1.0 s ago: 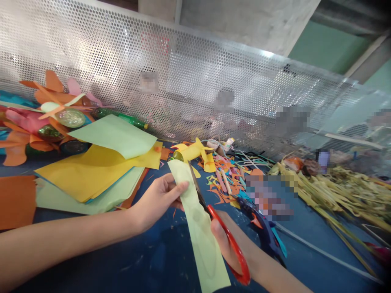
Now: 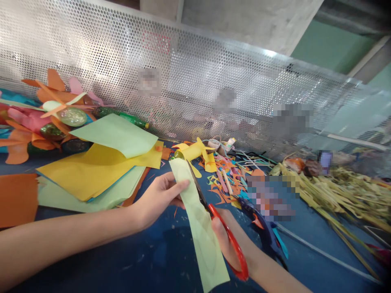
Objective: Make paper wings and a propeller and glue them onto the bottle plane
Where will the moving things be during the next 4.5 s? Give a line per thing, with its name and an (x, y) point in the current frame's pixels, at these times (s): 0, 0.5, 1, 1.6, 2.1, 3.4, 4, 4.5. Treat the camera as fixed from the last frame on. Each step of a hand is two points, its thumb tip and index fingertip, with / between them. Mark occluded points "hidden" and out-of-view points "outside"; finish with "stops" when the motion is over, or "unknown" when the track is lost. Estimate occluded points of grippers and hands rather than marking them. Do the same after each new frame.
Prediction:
light green paper strip: (199, 222) (199, 221) (194, 212) (193, 226) (191, 219) (186, 221) (183, 218) (161, 207)
left hand: (191, 180)/(191, 186) (191, 179)/(192, 183) (188, 173)/(194, 176) (191, 179)/(194, 186) (193, 183)/(194, 194) (194, 180)/(198, 188) (193, 177)/(194, 187) (189, 173)/(187, 183)

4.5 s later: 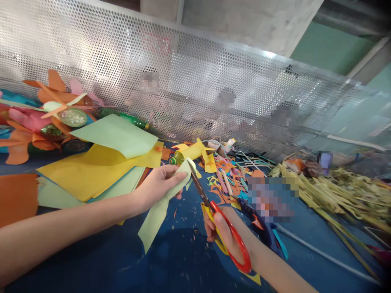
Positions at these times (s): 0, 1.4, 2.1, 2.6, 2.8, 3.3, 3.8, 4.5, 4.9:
light green paper strip: (161, 207) (169, 217) (158, 204) (166, 188) (168, 183) (157, 176) (148, 180) (148, 179) (147, 176)
left hand: (189, 173)/(187, 183) (194, 184)/(191, 194) (191, 177)/(187, 182) (199, 218)/(191, 221) (197, 207)/(192, 202) (183, 177)/(184, 191) (186, 180)/(192, 189) stops

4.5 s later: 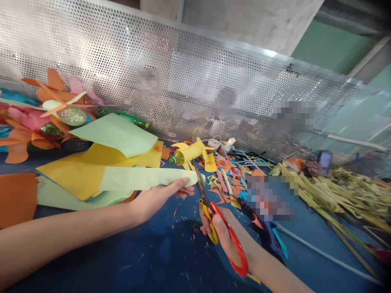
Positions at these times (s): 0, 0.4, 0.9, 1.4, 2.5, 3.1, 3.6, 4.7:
light green paper strip: (148, 178) (147, 175) (154, 167) (150, 163) (160, 160) (166, 150) (166, 154) (167, 154)
left hand: (187, 179)/(193, 189) (187, 177)/(192, 189) (185, 175)/(186, 186) (184, 175)/(185, 186) (183, 172)/(185, 177) (183, 169)/(185, 169) (182, 169)/(184, 170) (187, 176)/(186, 177)
right hand: (210, 212)/(209, 231) (209, 211)/(211, 230) (206, 211)/(216, 235) (207, 212)/(219, 228) (206, 210)/(218, 228) (204, 209)/(219, 228) (203, 211)/(217, 229) (210, 218)/(207, 232)

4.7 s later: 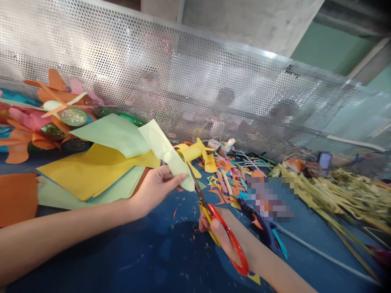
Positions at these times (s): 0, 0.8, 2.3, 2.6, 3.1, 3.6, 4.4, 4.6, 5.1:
light green paper strip: (167, 155) (170, 156) (172, 162) (176, 165) (177, 164) (176, 163) (176, 163) (178, 165) (179, 169)
right hand: (210, 218)/(207, 233) (210, 217)/(210, 233) (207, 216)/(219, 231) (205, 214)/(218, 231) (207, 219)/(208, 236) (209, 215)/(211, 233) (205, 216)/(215, 231) stops

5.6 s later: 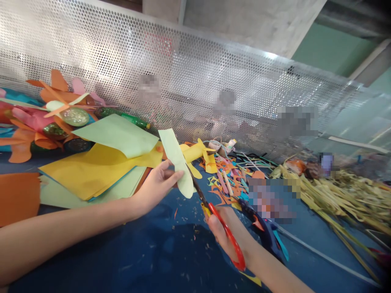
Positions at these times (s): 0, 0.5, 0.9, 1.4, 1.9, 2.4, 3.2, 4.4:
light green paper strip: (177, 163) (179, 164) (181, 166) (185, 175) (185, 175) (185, 175) (186, 175) (188, 181)
left hand: (185, 172)/(186, 165) (184, 170)/(184, 161) (189, 175)/(186, 165) (192, 186)/(183, 161) stops
right hand: (206, 214)/(219, 232) (207, 216)/(217, 232) (209, 220)/(208, 235) (214, 229)/(200, 233) (213, 227)/(203, 235) (211, 226)/(209, 237) (210, 221)/(214, 237) (213, 232)/(209, 238)

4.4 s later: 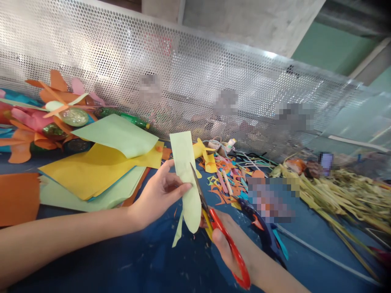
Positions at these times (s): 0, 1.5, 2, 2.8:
left hand: (189, 184)/(182, 165) (190, 184)/(184, 164) (189, 184)/(180, 157) (189, 181)/(185, 177)
right hand: (212, 231)/(209, 237) (208, 226)/(213, 237) (208, 226)/(216, 234) (211, 229)/(210, 237)

